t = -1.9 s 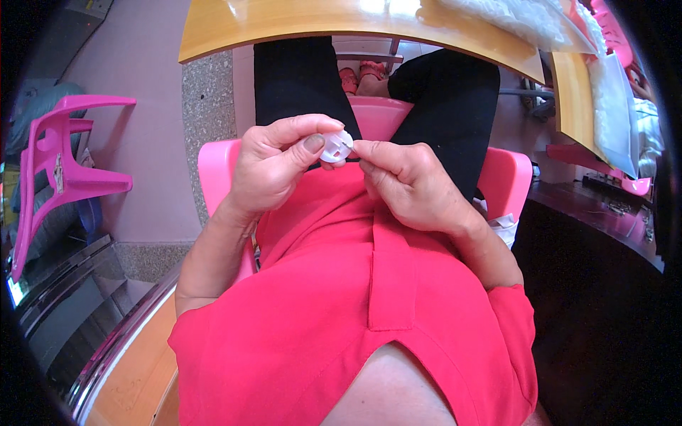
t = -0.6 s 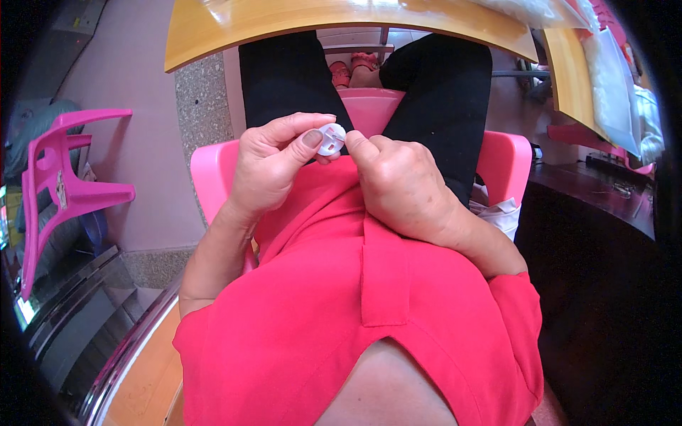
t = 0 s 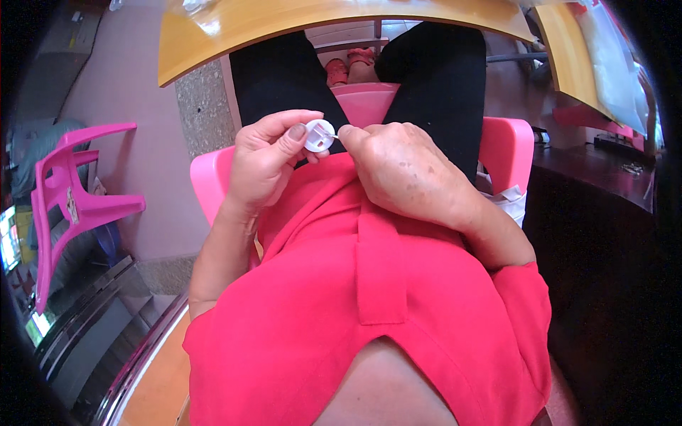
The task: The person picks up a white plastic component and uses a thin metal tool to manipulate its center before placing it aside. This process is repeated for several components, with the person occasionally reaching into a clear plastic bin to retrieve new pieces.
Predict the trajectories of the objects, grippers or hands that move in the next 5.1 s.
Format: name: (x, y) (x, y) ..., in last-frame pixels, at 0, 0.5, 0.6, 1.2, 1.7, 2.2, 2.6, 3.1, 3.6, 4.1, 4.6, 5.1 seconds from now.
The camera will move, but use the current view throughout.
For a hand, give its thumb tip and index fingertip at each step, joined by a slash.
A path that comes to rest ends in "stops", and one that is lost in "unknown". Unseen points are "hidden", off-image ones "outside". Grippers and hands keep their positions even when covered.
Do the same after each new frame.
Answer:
round white plastic component: (319, 135) (323, 140) (323, 142) (310, 124) (312, 123) (314, 125) (312, 120) (311, 121) (310, 120) (311, 120) (315, 123) (328, 133)
thin metal screwdriver: (335, 136) (336, 137) (336, 143) (328, 128) (327, 129) (327, 132) (327, 128) (326, 127) (325, 125) (325, 128) (324, 130) (422, 163)
left hand: (303, 130)/(321, 117) (306, 133)/(321, 118) (307, 134)/(320, 117) (295, 126)/(303, 104) (302, 127)/(308, 108) (304, 132)/(307, 110) (301, 129)/(306, 106) (300, 127)/(304, 106) (299, 130)/(303, 106) (303, 132)/(303, 107) (308, 130)/(309, 111) (325, 133)/(328, 123)
right hand: (366, 156)/(361, 147) (359, 162)/(362, 150) (365, 162)/(355, 148) (344, 141)/(335, 145) (340, 144)/(336, 146) (346, 151)/(339, 144) (344, 147)/(337, 140) (341, 142)/(332, 138) (338, 143)/(333, 140) (341, 150)/(337, 138) (346, 144)/(353, 138) (356, 148)/(360, 134)

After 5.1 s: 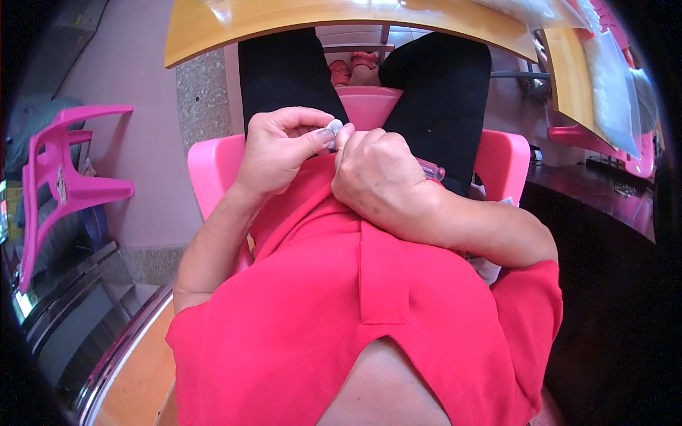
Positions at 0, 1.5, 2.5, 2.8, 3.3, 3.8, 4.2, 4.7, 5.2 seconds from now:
round white plastic component: (334, 131) (325, 137) (318, 113) hidden hidden hidden hidden hidden hidden
round white plastic component: hidden hidden hidden hidden hidden hidden outside (328, 77) (326, 116)
thin metal screwdriver: (423, 168) (332, 142) (368, 116) (363, 118) (361, 128) (363, 122) (362, 121) (375, 94) (329, 87)
left hand: (331, 131)/(334, 121) (317, 125)/(328, 118) (297, 101)/(313, 96) unknown
right hand: (360, 148)/(365, 134) (359, 156)/(360, 146) (393, 135)/(389, 123) (389, 138)/(384, 133) (381, 143)/(378, 140) (383, 140)/(380, 134) (383, 141)/(381, 135) (392, 111)/(376, 93) (342, 118)/(330, 91)

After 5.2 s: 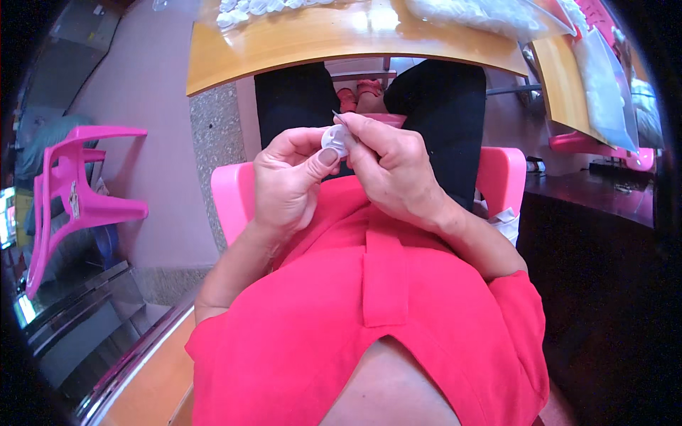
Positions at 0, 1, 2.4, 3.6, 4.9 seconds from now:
round white plastic component: (337, 142) (328, 153) (329, 146) (341, 161) (342, 159)
thin metal screwdriver: (338, 116) (346, 159) (345, 147) (351, 162) (350, 159)
left hand: (324, 152)/(324, 135) (325, 175)/(323, 131) (314, 152)/(322, 127) (332, 169)/(338, 150) (336, 161)/(339, 146)
right hand: (350, 143)/(339, 120) (371, 178)/(350, 148) (371, 169)/(352, 142) (374, 182)/(368, 172) (375, 180)/(365, 166)

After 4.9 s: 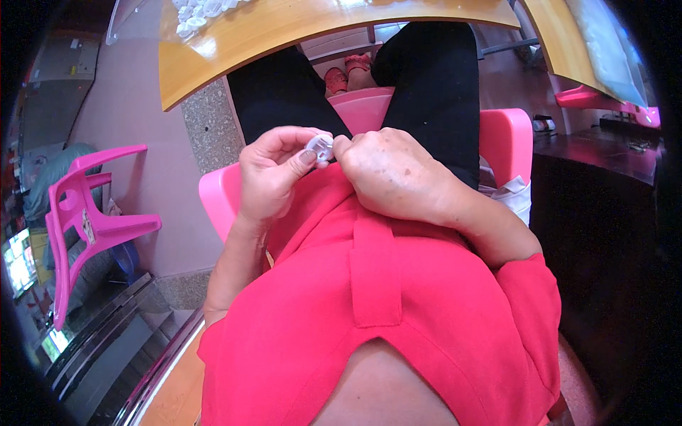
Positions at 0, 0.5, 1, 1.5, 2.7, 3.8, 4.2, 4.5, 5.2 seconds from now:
round white plastic component: (321, 149) (300, 134) (301, 131) (304, 135) (321, 134) (319, 146) (319, 147) (320, 145) (318, 141)
thin metal screwdriver: (330, 147) (320, 138) (320, 135) (317, 139) (328, 135) (332, 151) (327, 152) (324, 149) (325, 144)
left hand: (314, 152)/(316, 136) (289, 146)/(289, 116) (295, 147)/(293, 115) (302, 149)/(298, 119) (311, 140)/(316, 123) (307, 146)/(318, 133) (310, 146)/(317, 135) (312, 145)/(317, 134) (307, 141)/(315, 128)
right hand: (360, 166)/(349, 152) (333, 147)/(331, 154) (333, 150)/(327, 156) (327, 150)/(322, 149) (357, 152)/(350, 143) (360, 164)/(350, 140) (352, 162)/(353, 145) (349, 161)/(351, 151) (356, 161)/(350, 151)

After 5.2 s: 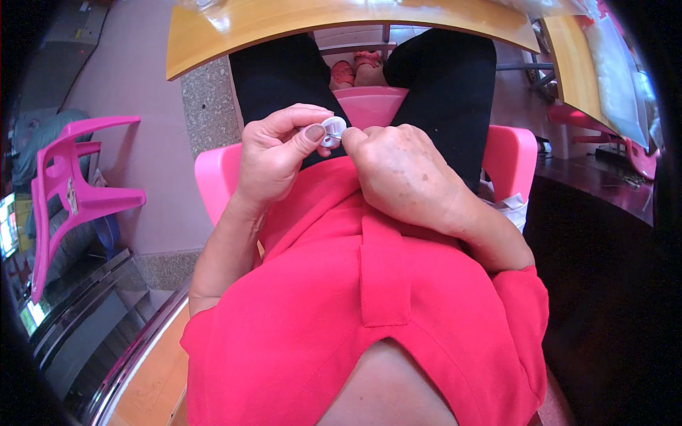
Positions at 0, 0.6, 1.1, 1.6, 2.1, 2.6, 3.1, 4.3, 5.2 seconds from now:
round white plastic component: (334, 132) (333, 131) (332, 139) (207, 16) hidden hidden hidden hidden hidden
round white plastic component: hidden hidden hidden hidden hidden hidden outside (318, 122) (307, 121)
thin metal screwdriver: (339, 136) (358, 123) (353, 147) (367, 123) (372, 114) (371, 112) (370, 116) (332, 128) (325, 130)
left hand: (322, 130)/(332, 117) (313, 119)/(331, 110) (310, 129)/(330, 119) (185, 29)/(184, 8) unknown
right hand: (369, 158)/(363, 146) (395, 151)/(387, 136) (387, 164)/(374, 144) (396, 146)/(391, 135) (393, 130)/(390, 131) (391, 128)/(389, 130) (391, 135)/(390, 135) (352, 151)/(340, 127) (353, 152)/(333, 127)

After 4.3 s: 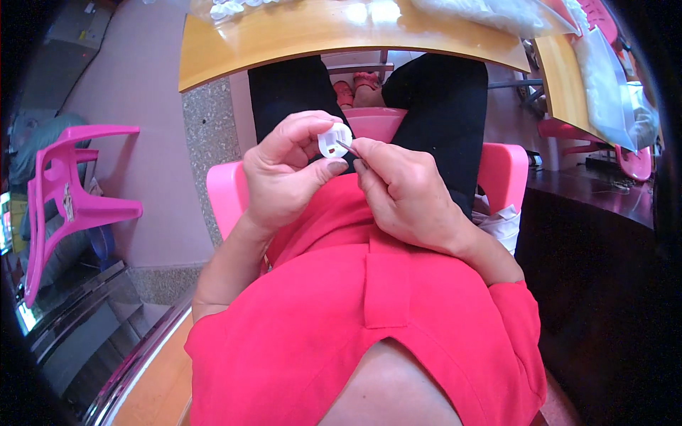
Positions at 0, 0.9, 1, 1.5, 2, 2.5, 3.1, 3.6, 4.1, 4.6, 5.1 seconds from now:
round white plastic component: (335, 141) (324, 139) (324, 139) (325, 141) (325, 139) (328, 134) (330, 134) (335, 143) (343, 153) (339, 142) (329, 133)
left hand: (341, 166)/(333, 123) (324, 156)/(321, 117) (326, 158)/(322, 120) (327, 159)/(325, 121) (323, 157)/(322, 119) (330, 152)/(325, 115) (333, 153)/(328, 115) (340, 158)/(340, 129) (343, 167)/(348, 142) (334, 155)/(339, 122) (330, 153)/(324, 114)
right hand: (365, 168)/(354, 146) (365, 169)/(347, 146) (364, 169)/(346, 144) (364, 166)/(344, 145) (357, 158)/(337, 148) (368, 161)/(351, 133) (366, 167)/(356, 133) (372, 167)/(358, 145) (383, 171)/(369, 162) (380, 167)/(372, 154) (360, 155)/(351, 159)

